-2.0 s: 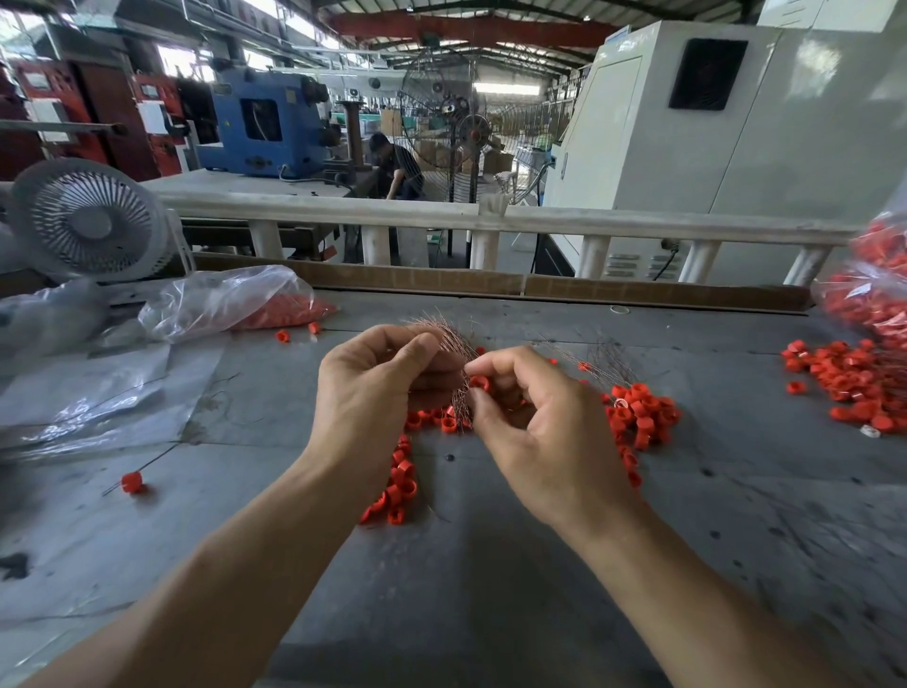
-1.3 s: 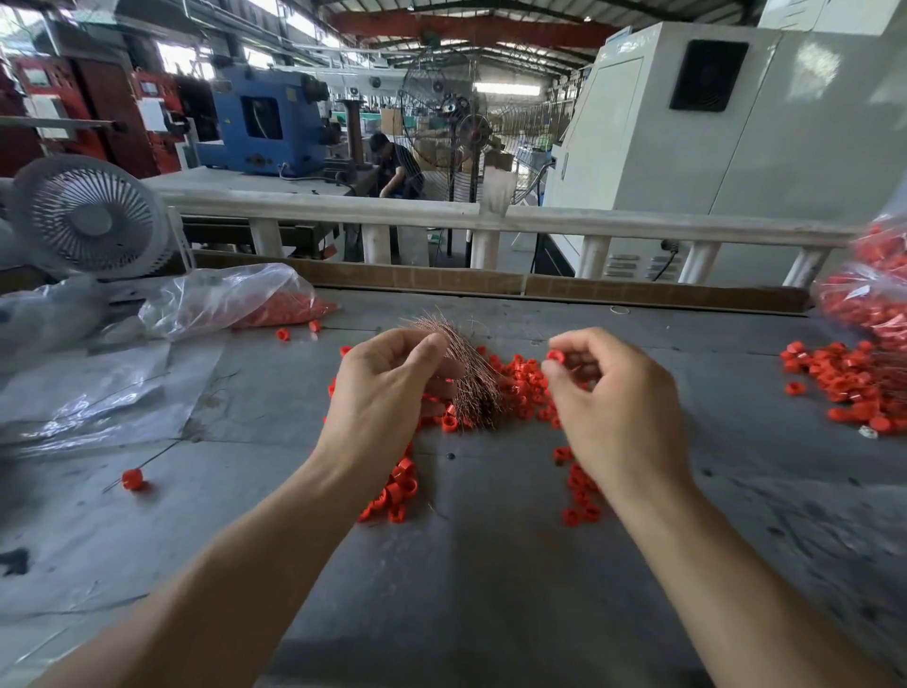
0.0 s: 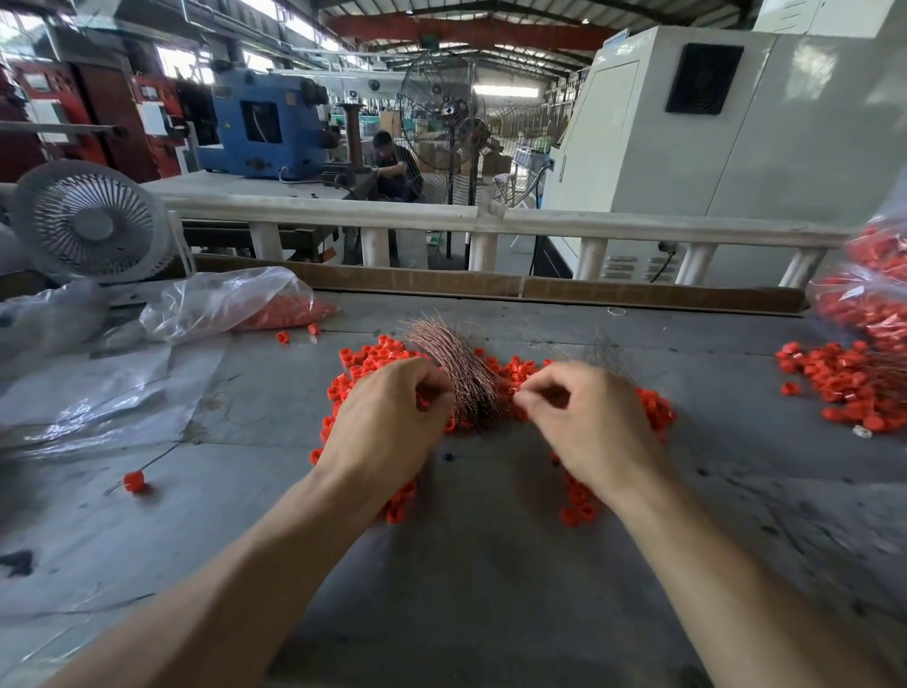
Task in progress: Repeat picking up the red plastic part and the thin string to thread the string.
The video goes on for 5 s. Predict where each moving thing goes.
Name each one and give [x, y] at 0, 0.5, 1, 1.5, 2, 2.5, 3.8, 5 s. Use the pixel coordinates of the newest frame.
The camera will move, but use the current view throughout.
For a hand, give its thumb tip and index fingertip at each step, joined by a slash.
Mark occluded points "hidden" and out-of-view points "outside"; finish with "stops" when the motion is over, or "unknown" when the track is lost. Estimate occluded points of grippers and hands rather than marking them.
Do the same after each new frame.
thin copper string: hidden hidden [484, 373] [481, 376] [476, 371] [477, 373] [517, 368] [500, 372]
left hand: [444, 393]/[453, 389] [453, 394]/[462, 397] [467, 375]/[484, 367] [483, 383]/[491, 378] [462, 377]/[476, 371] [443, 369]/[457, 367] [472, 385]/[467, 363] [468, 370]/[490, 343]
right hand: [516, 394]/[520, 396] [483, 408]/[485, 401] [478, 381]/[482, 363] [479, 376]/[496, 350] [482, 380]/[477, 377] [496, 380]/[490, 385] [527, 353]/[521, 360] [502, 365]/[501, 370]

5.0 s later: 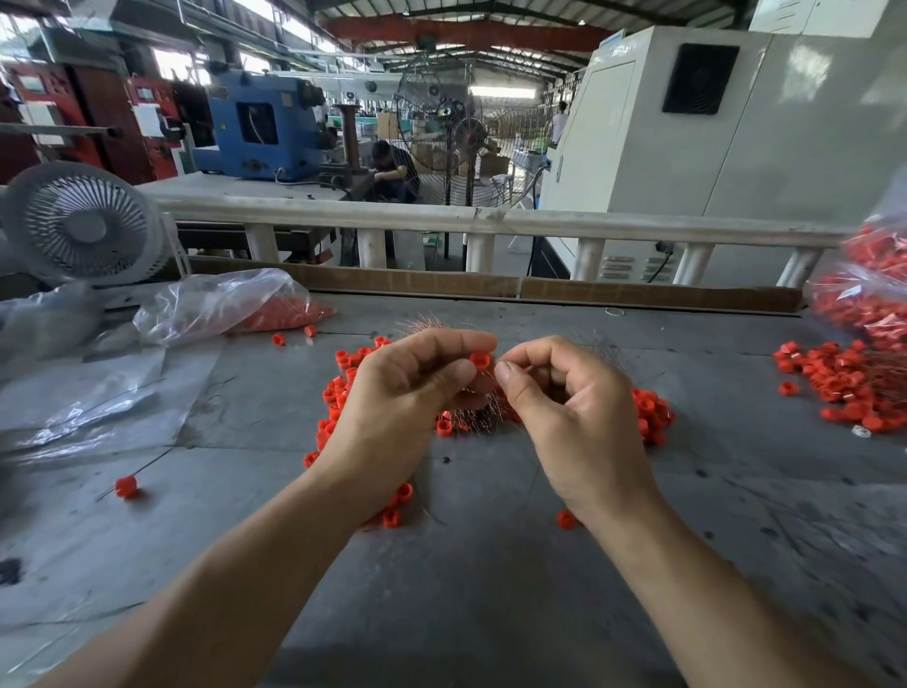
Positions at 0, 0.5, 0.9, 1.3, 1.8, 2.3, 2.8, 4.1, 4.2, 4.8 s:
left hand: [465, 371]/[487, 344] [468, 370]/[483, 344] [466, 368]/[483, 345] [467, 364]/[482, 346] [467, 368]/[487, 347] [463, 356]/[479, 344] [462, 351]/[478, 344] [475, 362]/[486, 360] stops
right hand: [499, 366]/[498, 371] [496, 368]/[494, 376] [496, 369]/[495, 378] [500, 366]/[498, 376] [517, 364]/[495, 369] [504, 385]/[484, 352] [509, 378]/[491, 355] [542, 448]/[555, 452] [541, 434]/[556, 438] [504, 398]/[514, 402]

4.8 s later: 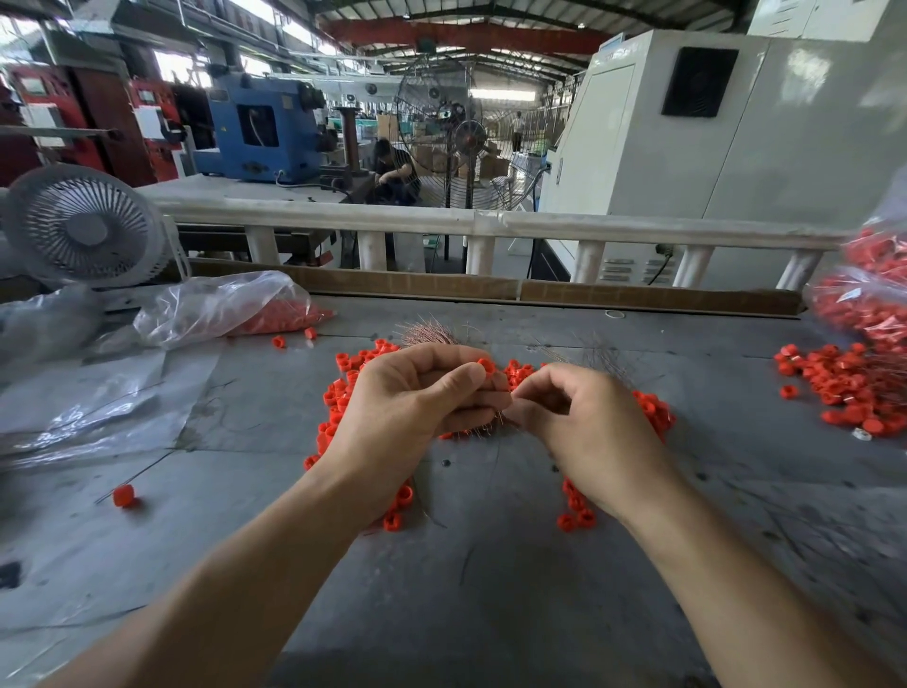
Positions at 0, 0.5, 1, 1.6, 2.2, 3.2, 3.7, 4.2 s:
right hand: [504, 402]/[513, 405] [509, 386]/[496, 359] [509, 369]/[498, 361] [505, 379]/[511, 369] [504, 369]/[504, 358] [505, 380]/[497, 370] [501, 377]/[494, 363] [488, 383]/[492, 364]

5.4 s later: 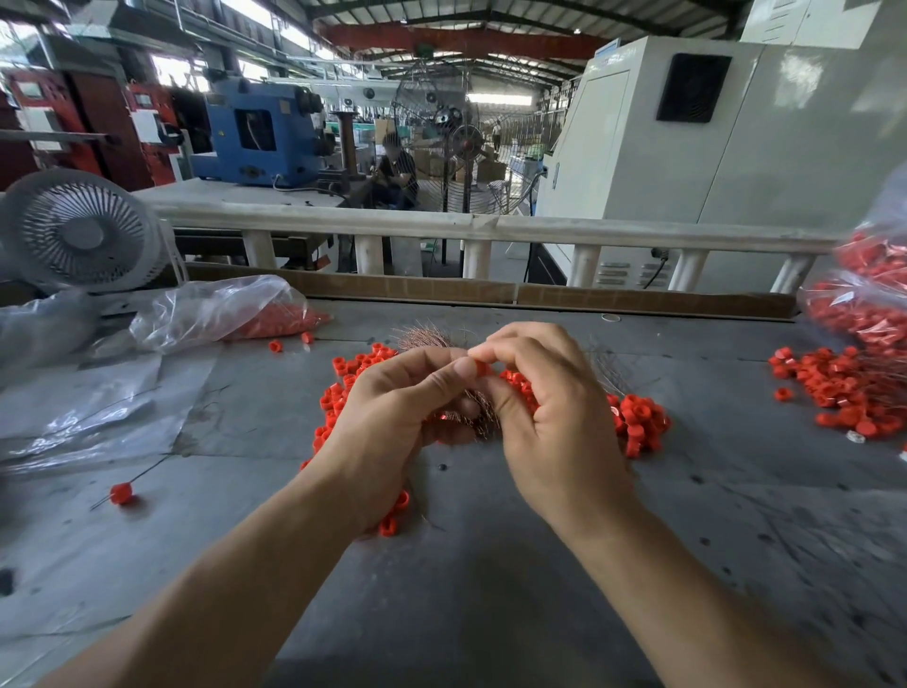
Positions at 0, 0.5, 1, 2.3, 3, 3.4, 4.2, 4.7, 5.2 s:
red plastic cap: [479, 366] [468, 361] [483, 371] [476, 405] [622, 397] [626, 401] hidden hidden hidden
thin copper string: hidden [450, 325] hidden hidden [596, 382] hidden hidden hidden hidden
left hand: [472, 370]/[483, 370] [472, 375]/[470, 354] [468, 382]/[479, 372] [398, 346]/[407, 352] [433, 377]/[445, 374] [434, 383]/[448, 379] [448, 389]/[458, 388] [461, 394]/[473, 371] [477, 390]/[490, 379]
right hand: [486, 372]/[477, 353] [493, 367]/[487, 382] [484, 377]/[484, 366] [478, 418]/[467, 401] [629, 374]/[628, 370] [643, 388]/[636, 384] [491, 415]/[503, 422] [504, 369]/[512, 387] [488, 391]/[464, 367]

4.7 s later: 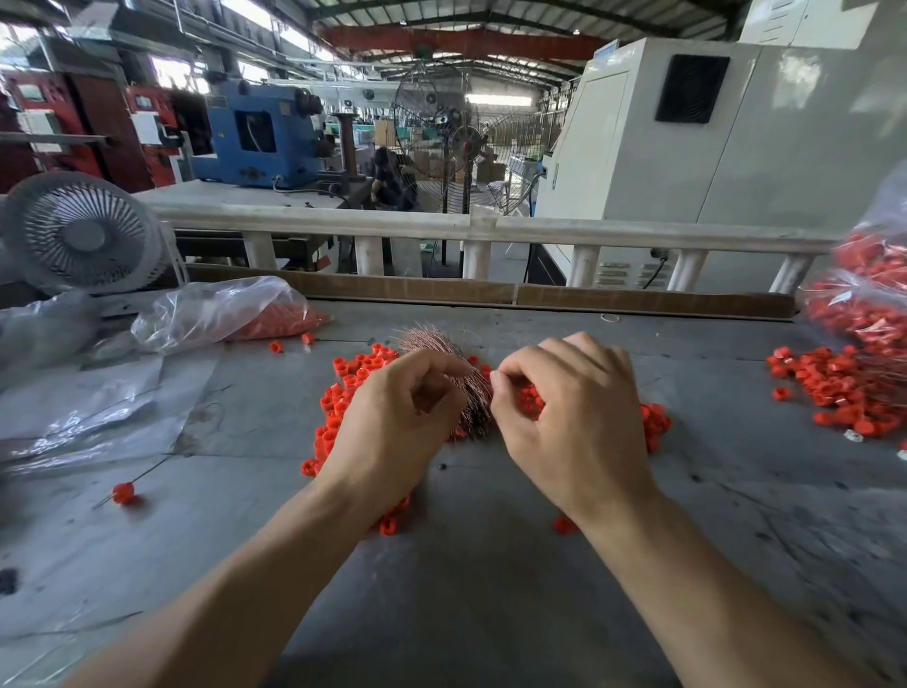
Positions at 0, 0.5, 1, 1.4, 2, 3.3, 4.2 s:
thin copper string: [482, 372] [480, 375] [459, 378] [537, 376] [516, 430] [502, 414] [501, 425]
left hand: [461, 394]/[472, 372] [477, 391]/[489, 379] [437, 359]/[435, 369] [423, 402]/[423, 400] [425, 405]/[423, 401] [469, 377]/[477, 349] [463, 372]/[475, 351]
right hand: [503, 369]/[511, 387] [487, 391]/[463, 367] [478, 386]/[479, 394] [552, 336]/[539, 354] [530, 348]/[515, 364] [495, 371]/[485, 375] [490, 377]/[479, 383]

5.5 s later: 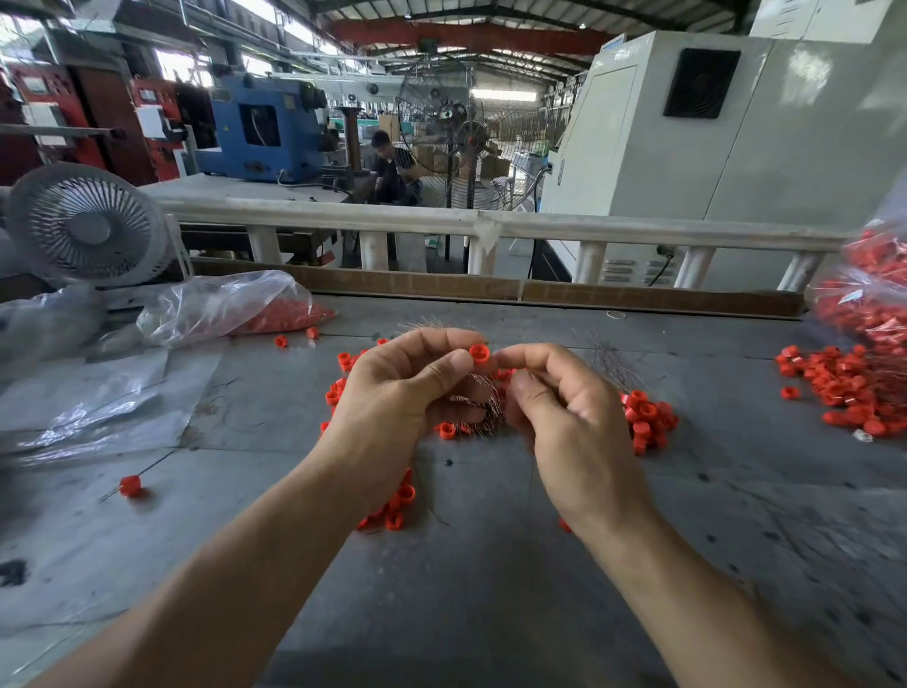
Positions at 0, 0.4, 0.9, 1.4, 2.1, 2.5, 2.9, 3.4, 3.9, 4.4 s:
thin copper string: [499, 390] [504, 396] [496, 376] [484, 379] hidden hidden hidden hidden hidden hidden
red plastic cap: [479, 352] [479, 352] [480, 353] [477, 357] [480, 364] [482, 365] [479, 365] [485, 370] stops
small red plastic insert: hidden hidden hidden hidden [547, 406] [532, 362] [509, 357] [489, 368] hidden hidden
left hand: [465, 363]/[478, 348] [464, 358]/[475, 346] [464, 361]/[483, 343] [462, 368]/[481, 350] [466, 370]/[484, 356] [468, 370]/[486, 357] [468, 371]/[486, 358] [476, 377]/[493, 363] [478, 381]/[493, 369] [476, 380]/[487, 367]
right hand: [518, 371]/[490, 363] [505, 378]/[489, 360] [516, 373]/[498, 360] [569, 398]/[568, 408] [542, 400]/[548, 400] [534, 358]/[538, 359] [507, 363]/[509, 355] [494, 380]/[494, 373] [495, 388]/[491, 378] [490, 389]/[489, 374]

